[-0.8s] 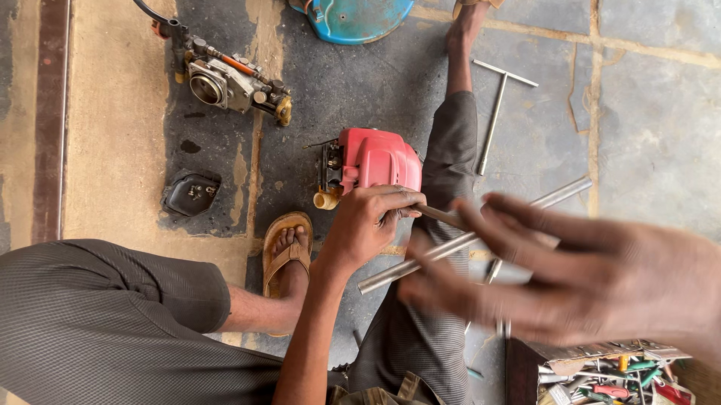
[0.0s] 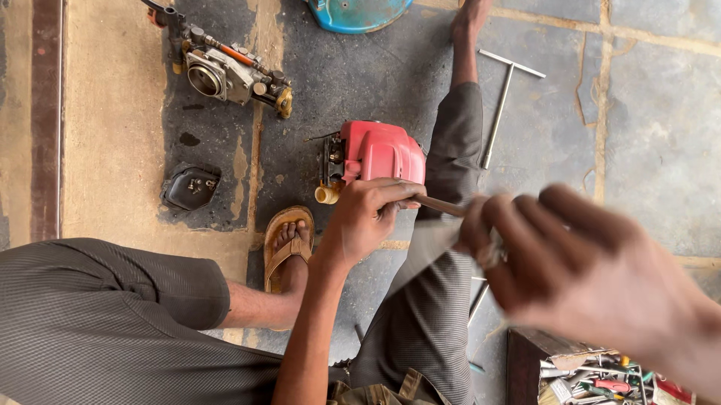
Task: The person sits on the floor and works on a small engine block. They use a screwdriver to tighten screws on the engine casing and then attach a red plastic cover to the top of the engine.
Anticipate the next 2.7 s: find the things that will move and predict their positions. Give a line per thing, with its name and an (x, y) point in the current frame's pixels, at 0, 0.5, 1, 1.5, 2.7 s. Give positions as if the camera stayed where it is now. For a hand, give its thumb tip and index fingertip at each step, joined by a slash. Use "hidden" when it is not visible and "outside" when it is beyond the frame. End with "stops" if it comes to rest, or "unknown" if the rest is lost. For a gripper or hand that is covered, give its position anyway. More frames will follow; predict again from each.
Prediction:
metal T-handle wrench: (453, 209) (449, 209) (446, 210) (445, 211) (435, 209)
right hand: (501, 241)/(476, 206) (483, 233)/(497, 214) (497, 237)/(497, 210) (490, 236)/(500, 219) (522, 223)/(423, 234)

